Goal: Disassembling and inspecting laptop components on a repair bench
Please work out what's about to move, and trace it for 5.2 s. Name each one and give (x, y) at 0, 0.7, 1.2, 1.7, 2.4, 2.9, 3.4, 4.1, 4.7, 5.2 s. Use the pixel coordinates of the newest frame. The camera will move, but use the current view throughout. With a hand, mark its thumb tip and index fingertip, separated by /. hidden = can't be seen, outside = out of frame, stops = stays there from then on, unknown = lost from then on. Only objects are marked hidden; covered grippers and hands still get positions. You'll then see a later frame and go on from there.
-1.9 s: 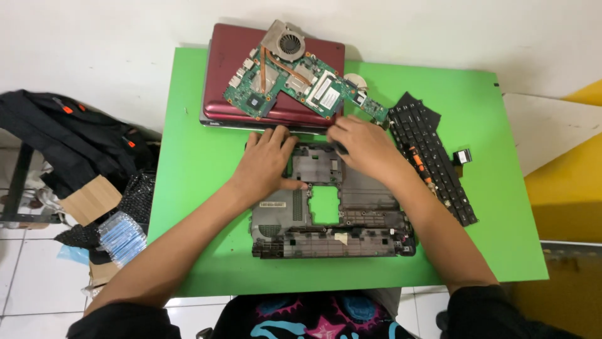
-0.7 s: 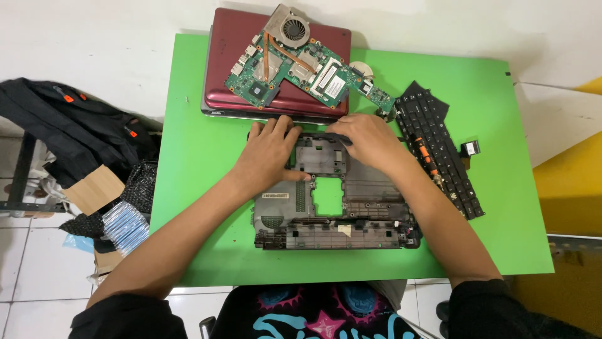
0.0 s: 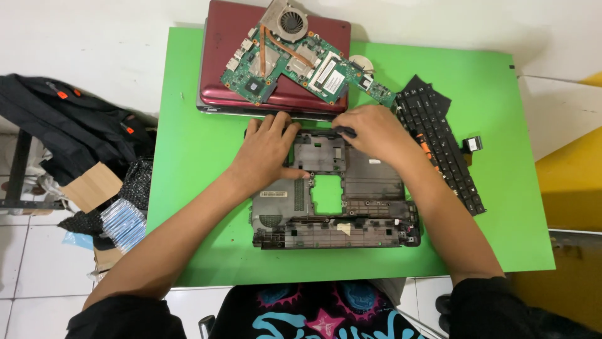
folded black sandpaper piece: (345, 131) (361, 121) (351, 134) (347, 134) (338, 135) (360, 123) (349, 125) (312, 133) (310, 131) (289, 128)
left hand: (301, 178)/(296, 128) (299, 178)/(297, 129) (301, 179)/(297, 129) (306, 178)/(312, 147) (307, 178)/(309, 150) (269, 127)/(266, 130) (270, 126)/(266, 130) (264, 122)/(268, 124) (252, 123)/(257, 127) (243, 126)/(249, 128)
right hand: (345, 135)/(338, 129) (360, 129)/(354, 120) (355, 141)/(350, 131) (347, 141)/(348, 127) (336, 136)/(330, 129) (356, 126)/(356, 118) (345, 131)/(346, 121) (316, 141)/(311, 127) (322, 136)/(311, 124) (294, 137)/(280, 126)

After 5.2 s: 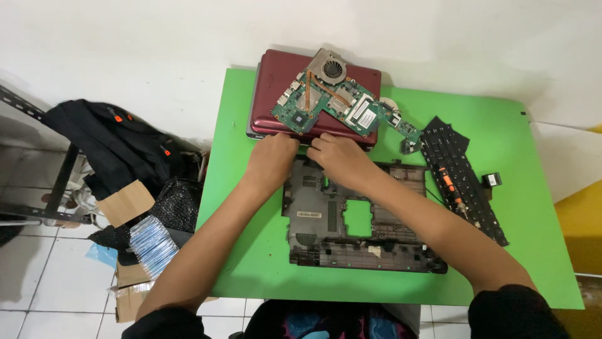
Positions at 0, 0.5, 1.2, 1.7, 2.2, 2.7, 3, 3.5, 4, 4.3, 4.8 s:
black laptop bottom case: (362, 214) (361, 215) (362, 215) (361, 213) (361, 213) (361, 213) (365, 216) (368, 214) (445, 147) (446, 151) (361, 201)
folded black sandpaper piece: (322, 158) (303, 155) (303, 169) (309, 214) (313, 201) (299, 237) (313, 259) (369, 257) (579, 205) (494, 240) (411, 274)
left hand: (282, 154)/(287, 156) (281, 151)/(286, 151) (282, 151)/(289, 150) (285, 150)/(290, 152) (284, 152)/(290, 152) (284, 151)/(291, 151) (290, 154)/(297, 153) (291, 164)/(301, 155) (296, 111)/(314, 113) (356, 172)/(361, 145) (329, 156)/(332, 154)
right hand: (326, 166)/(315, 155) (318, 169)/(306, 154) (306, 170)/(301, 164) (317, 217)/(304, 208) (326, 221)/(312, 207) (318, 241)/(299, 231) (307, 259)/(285, 256) (364, 267)/(354, 243) (536, 177)/(532, 185) (497, 177)/(490, 181) (391, 257)/(388, 269)

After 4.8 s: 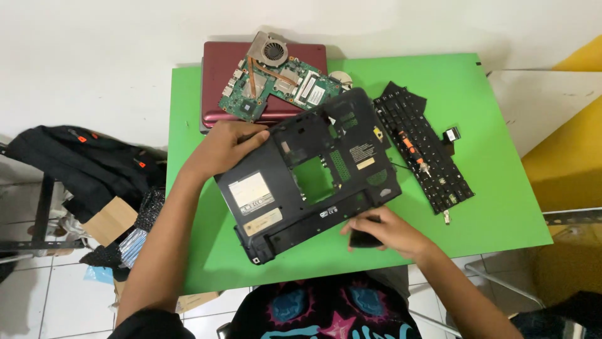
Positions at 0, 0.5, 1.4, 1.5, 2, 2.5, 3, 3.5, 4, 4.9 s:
black laptop bottom case: (309, 175) (306, 191) (296, 200) (293, 194) stops
folded black sandpaper piece: (365, 235) (389, 160) (382, 155) (373, 148) (348, 191) (348, 170) (363, 143) (373, 141) (373, 144) (382, 168)
left hand: (267, 137)/(273, 135) (279, 165)/(271, 144) (328, 199)/(324, 157) (326, 193)/(321, 158) (323, 185)/(322, 159) stops
right hand: (345, 223)/(345, 235) (381, 156)/(377, 148) (368, 155)/(366, 146) (361, 149)/(359, 139) (334, 189)/(332, 186) (337, 175)/(335, 161) (357, 142)/(349, 131) (361, 164)/(363, 128) (365, 146)/(364, 135) (374, 175)/(372, 164)

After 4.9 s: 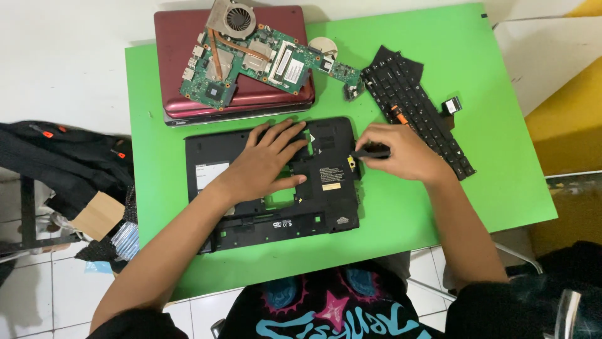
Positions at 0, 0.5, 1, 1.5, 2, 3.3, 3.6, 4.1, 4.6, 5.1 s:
folded black sandpaper piece: (373, 152) (376, 173) (374, 173) (365, 160) (370, 198) (352, 140) (339, 104) (331, 111) (331, 138) (328, 139)
right hand: (364, 159)/(361, 148) (367, 182)/(361, 170) (366, 187)/(362, 177) (356, 170)/(347, 160) (369, 207)/(356, 199) (344, 146)/(339, 134) (336, 110)/(331, 96) (331, 115)/(322, 106) (337, 141)/(326, 134) (330, 145)/(319, 135)

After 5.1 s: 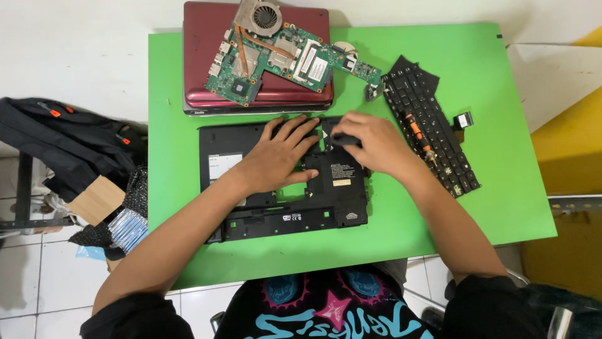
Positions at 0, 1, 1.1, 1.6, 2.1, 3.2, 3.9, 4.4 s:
black laptop bottom case: (283, 180) (284, 180) (284, 181) (283, 178) (290, 173) (298, 185) stops
folded black sandpaper piece: (344, 140) (340, 147) (343, 169) (352, 188) (360, 198) (354, 216) (364, 201) (355, 215)
left hand: (318, 173)/(315, 140) (319, 174)/(316, 141) (319, 173)/(316, 142) (316, 173)/(317, 143) (322, 168)/(323, 137) (333, 168)/(320, 139) stops
right hand: (346, 146)/(336, 136) (345, 153)/(333, 140) (351, 176)/(335, 161) (360, 193)/(342, 180) (369, 203)/(356, 188) (356, 216)/(353, 203) (361, 196)/(366, 192) (353, 213)/(355, 208)

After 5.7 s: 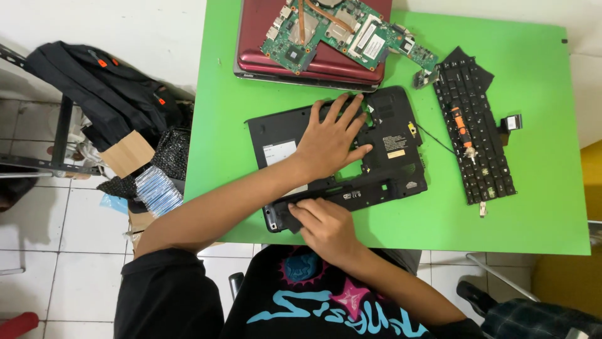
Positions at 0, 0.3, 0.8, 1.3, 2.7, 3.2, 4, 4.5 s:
black laptop bottom case: (339, 157) (338, 157) (337, 157) (338, 157) (336, 157) (335, 155) (345, 159) (381, 162)
folded black sandpaper piece: (292, 218) (309, 209) (301, 228) (308, 229) (328, 225) (362, 203) (387, 198) (429, 194)
left hand: (372, 146)/(363, 116) (371, 145)/(363, 115) (370, 145)/(362, 115) (371, 145)/(364, 116) (371, 145)/(365, 114) (356, 146)/(356, 126) (344, 133)/(348, 122) (349, 223)/(366, 141)
right hand: (302, 215)/(291, 208) (311, 204)/(310, 200) (303, 226)/(293, 217) (317, 224)/(300, 218) (327, 225)/(322, 217) (362, 209)/(357, 192) (385, 207)/(377, 188) (420, 192)/(421, 179)

